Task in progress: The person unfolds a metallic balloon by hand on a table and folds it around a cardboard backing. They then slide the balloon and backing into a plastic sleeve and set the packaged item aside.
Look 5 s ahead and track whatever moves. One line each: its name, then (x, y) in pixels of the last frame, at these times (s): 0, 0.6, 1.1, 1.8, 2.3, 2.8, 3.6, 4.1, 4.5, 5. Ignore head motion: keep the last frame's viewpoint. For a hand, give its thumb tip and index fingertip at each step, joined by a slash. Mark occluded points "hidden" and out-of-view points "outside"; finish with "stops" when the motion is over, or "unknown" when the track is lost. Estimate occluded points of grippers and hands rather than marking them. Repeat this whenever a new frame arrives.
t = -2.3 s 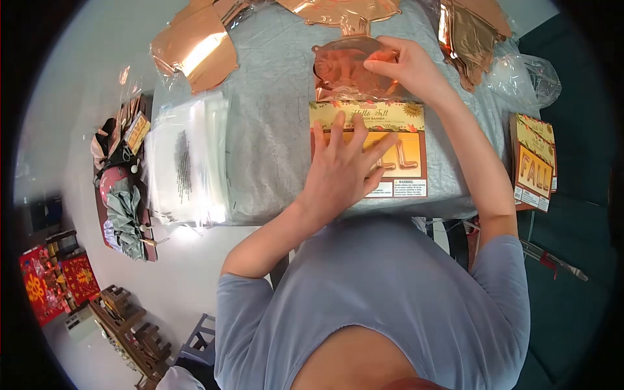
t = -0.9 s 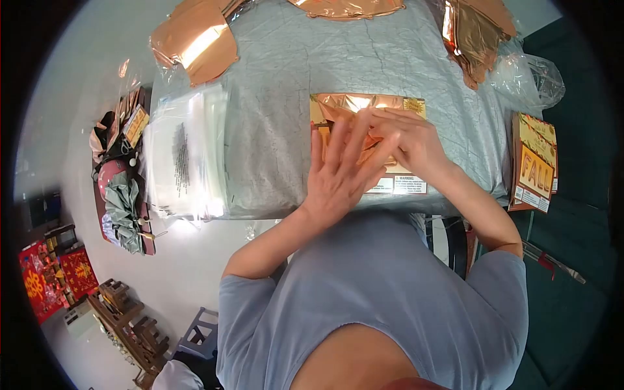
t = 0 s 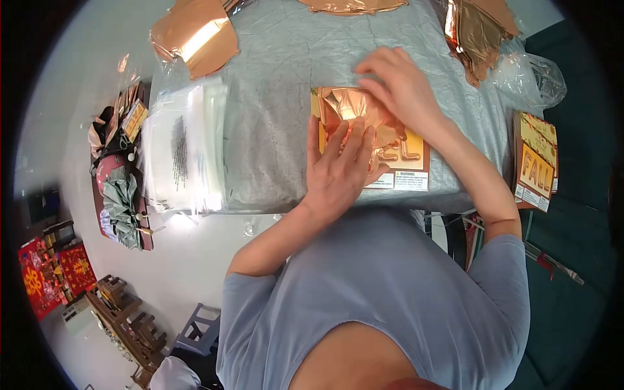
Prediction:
copper foil balloon: (355, 109) (343, 123) (345, 123) (350, 121) (367, 119) (368, 114) (403, 84) (364, 117) stops
printed cardboard backing card: (371, 140) (371, 140) (371, 140) (371, 140) (371, 140) (371, 143) (414, 103) (376, 127) stops
left hand: (379, 165)/(368, 131) (382, 164)/(363, 141) (335, 142)/(332, 127) (345, 134)/(329, 99) (344, 116)/(334, 92) (362, 104)/(356, 101) (352, 75)/(360, 66) (309, 97)/(311, 71) (359, 143)/(337, 88) unknown
right hand: (368, 84)/(369, 77) (353, 128)/(328, 95) (356, 126)/(329, 97) (358, 123)/(337, 85) (393, 115)/(386, 75) (396, 114)/(401, 67) (452, 128)/(438, 101) (393, 157)/(382, 138) (404, 163)/(387, 142) (419, 131)/(424, 117)

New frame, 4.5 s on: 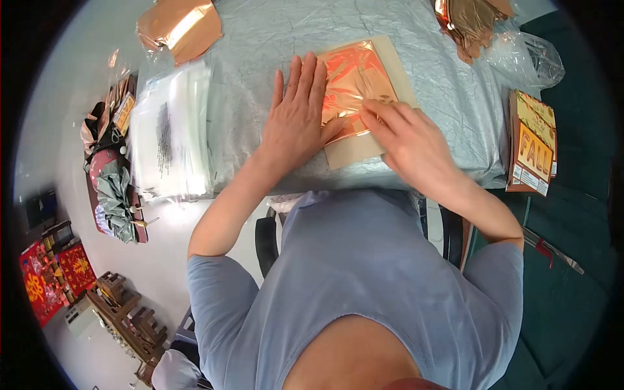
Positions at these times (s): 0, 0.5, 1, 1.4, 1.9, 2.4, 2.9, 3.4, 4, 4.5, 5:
printed cardboard backing card: (358, 101) (359, 104) (363, 101) (405, 90) (461, 92) stops
right hand: (392, 139)/(373, 116) (408, 106)/(413, 92) (402, 84)/(419, 88) (441, 75)/(450, 78) (503, 71)/(509, 62) (385, 93)/(402, 72) (384, 93)/(398, 72) (388, 92)/(385, 78) (391, 81)/(391, 68) (373, 84)/(385, 75) (377, 89)/(378, 79)

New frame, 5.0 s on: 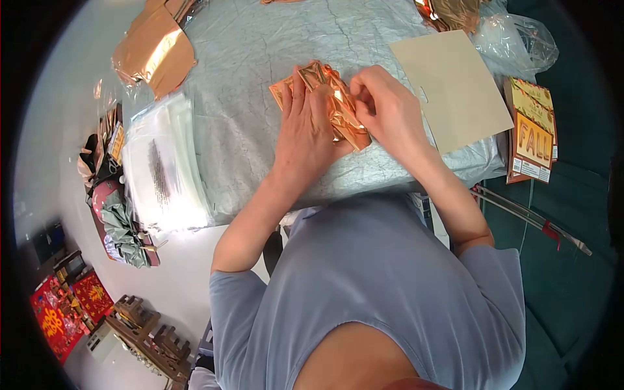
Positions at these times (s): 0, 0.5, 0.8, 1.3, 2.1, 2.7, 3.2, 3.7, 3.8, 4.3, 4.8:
printed cardboard backing card: (452, 91) (452, 91) (452, 91) (452, 91) (448, 90) (430, 57) (397, 94) (367, 119) (357, 122) (361, 124) (346, 118)
left hand: (361, 138)/(328, 86) (363, 137)/(323, 74) (359, 133)/(335, 67) (360, 132)/(362, 82) (357, 134)/(360, 84) (355, 131)/(360, 83) stops
right hand: (362, 100)/(361, 90) (371, 104)/(359, 95) (372, 95)/(362, 88) (371, 97)/(362, 67) (480, 72)/(496, 61) (432, 11)/(438, 7) (392, 52)/(397, 54) (390, 80)/(392, 86) (392, 87)/(393, 92) (402, 98)/(403, 102) (381, 83)/(379, 90)

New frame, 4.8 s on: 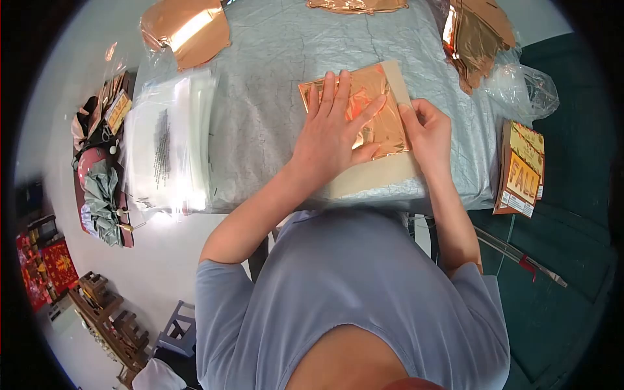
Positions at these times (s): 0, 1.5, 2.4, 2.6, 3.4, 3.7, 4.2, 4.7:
copper foil balloon: (357, 115) (370, 111) (366, 117) (367, 116) (364, 116) (367, 116) (362, 118) (358, 121)
left hand: (374, 146)/(388, 98) (383, 137)/(393, 91) (319, 86)/(310, 60) (323, 86)/(320, 62) (365, 131)/(337, 81) (369, 136)/(350, 82) (372, 139)/(353, 84) (371, 138)/(346, 82)
right hand: (401, 106)/(398, 112) (406, 102)/(395, 98) (408, 109)/(402, 102) (407, 108)/(402, 103) (403, 106)/(398, 105) (401, 107)/(397, 115) (398, 107)/(391, 113) (388, 115)/(389, 77)

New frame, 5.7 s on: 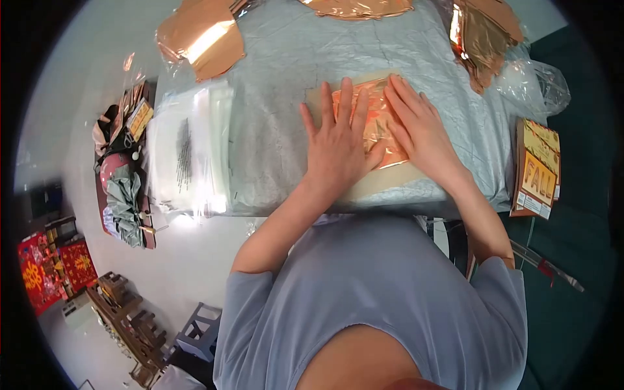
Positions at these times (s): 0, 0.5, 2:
copper foil balloon: (376, 125) (382, 121) (299, 85)
printed cardboard backing card: (369, 137) (373, 133) (298, 99)
right hand: (397, 124)/(391, 85) (407, 107)/(402, 96) (319, 67)/(328, 78)

